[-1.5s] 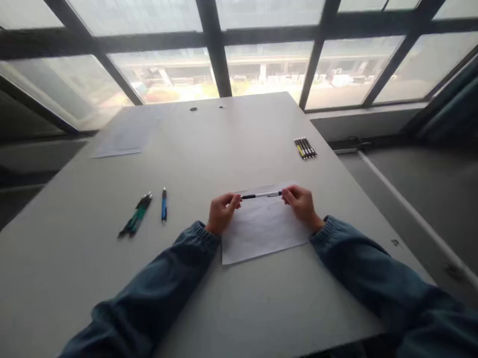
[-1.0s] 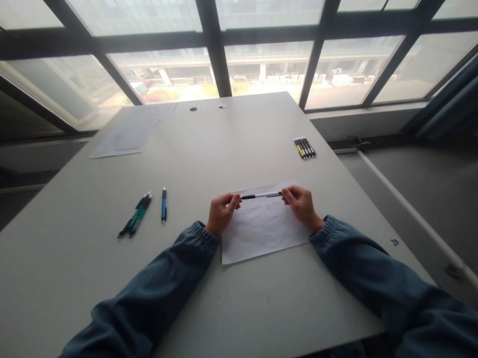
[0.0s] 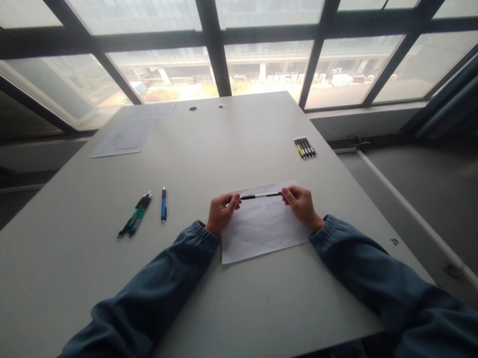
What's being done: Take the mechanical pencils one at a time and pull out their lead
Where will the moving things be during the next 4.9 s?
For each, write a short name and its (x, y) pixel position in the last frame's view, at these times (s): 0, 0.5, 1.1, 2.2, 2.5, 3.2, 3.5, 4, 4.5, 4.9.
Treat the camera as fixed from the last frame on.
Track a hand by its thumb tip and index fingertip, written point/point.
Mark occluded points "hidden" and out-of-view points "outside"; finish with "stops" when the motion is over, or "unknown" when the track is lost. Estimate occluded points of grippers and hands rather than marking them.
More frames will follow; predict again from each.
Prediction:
left hand: (239, 195)/(241, 205) (240, 195)/(241, 206) (240, 195)/(241, 205) (245, 199)/(245, 196) (245, 200)/(245, 199) (241, 199)/(240, 209) (247, 202)/(245, 191) (245, 200)/(244, 199) (241, 199)/(240, 213) (247, 200)/(244, 193)

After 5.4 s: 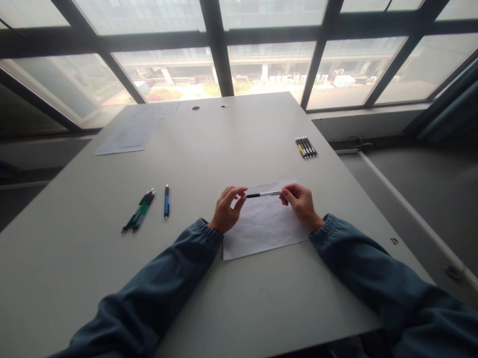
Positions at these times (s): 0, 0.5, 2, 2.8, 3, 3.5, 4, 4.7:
clear mechanical pencil with black grip: (266, 194) (263, 198) (283, 179) (272, 192) stops
thin pencil lead refill: hidden hidden (254, 191) (260, 204) (260, 205) (262, 203) (264, 201) (270, 201)
left hand: (245, 198)/(247, 190) (243, 197)/(248, 194) (245, 196)/(245, 198) (252, 205)/(253, 205) stops
right hand: (282, 190)/(282, 193) (278, 196)/(278, 193) (295, 179)/(295, 178) (283, 193)/(282, 194) (284, 191)/(283, 190) (272, 206)/(269, 205) (279, 200)/(277, 203) (280, 202)/(279, 204)

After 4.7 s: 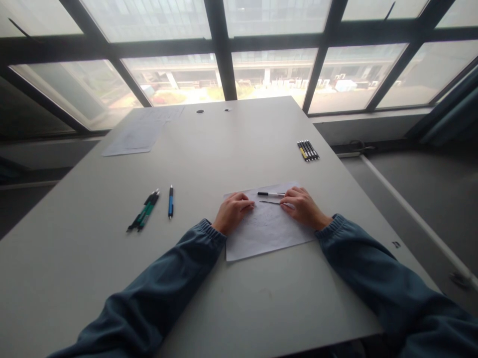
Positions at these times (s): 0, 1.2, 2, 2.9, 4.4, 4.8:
left hand: (253, 206)/(256, 205) (247, 203)/(248, 199) (251, 202)/(251, 193) (251, 203)/(252, 204) (257, 206)/(258, 206) (258, 206)/(258, 206)
right hand: (282, 204)/(281, 206) (292, 190)/(292, 196) (292, 190)/(290, 193) (279, 205)/(280, 207) stops

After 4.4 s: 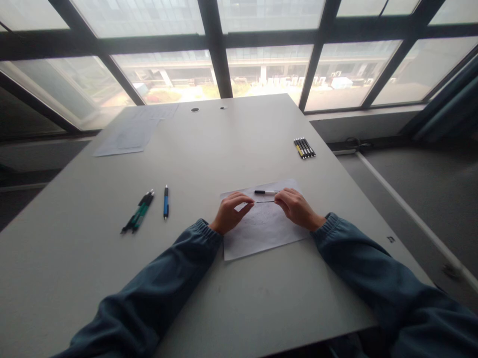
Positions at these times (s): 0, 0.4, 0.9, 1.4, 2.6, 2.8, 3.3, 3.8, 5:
thin pencil lead refill: (265, 202) (264, 202) (263, 206) (262, 208) (266, 194) (263, 196) (262, 199) (261, 202) (255, 195)
left hand: (254, 204)/(254, 205) (254, 205)/(255, 204) (256, 208)/(260, 205) (258, 210)/(260, 205) (247, 198)/(246, 197) (250, 199)/(249, 198) (253, 202)/(253, 199) (254, 204)/(255, 203) (249, 198)/(249, 198)
right hand: (276, 200)/(276, 205) (275, 202)/(276, 205) (271, 209)/(270, 210) (270, 210)/(269, 212) (277, 196)/(275, 199) (275, 197)/(274, 200) (272, 200)/(271, 203) (271, 205)/(268, 205) (275, 196)/(275, 197)

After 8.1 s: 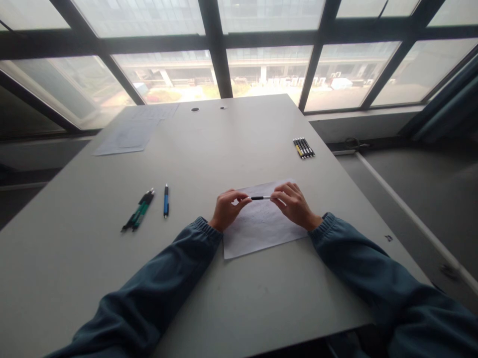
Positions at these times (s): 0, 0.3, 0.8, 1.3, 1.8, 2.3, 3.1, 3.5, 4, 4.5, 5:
left hand: (252, 199)/(248, 199) (253, 201)/(249, 199) (253, 202)/(250, 199) (255, 204)/(250, 189) (248, 195)/(244, 206) (251, 198)/(248, 204) (246, 194)/(247, 191) (247, 195)/(243, 209) (252, 199)/(249, 204) (255, 203)/(252, 195) (247, 194)/(245, 207)

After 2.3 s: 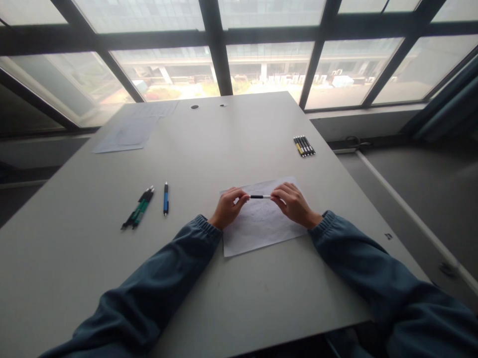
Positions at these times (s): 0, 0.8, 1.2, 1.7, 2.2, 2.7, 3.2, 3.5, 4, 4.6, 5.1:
left hand: (250, 195)/(248, 202) (246, 191)/(247, 189) (247, 192)/(243, 207) (251, 197)/(248, 202) (254, 201)/(252, 193) (247, 192)/(245, 204) (251, 196)/(248, 202) (253, 198)/(250, 199) (256, 202)/(251, 190) (250, 194)/(245, 207) (253, 199)/(252, 200)

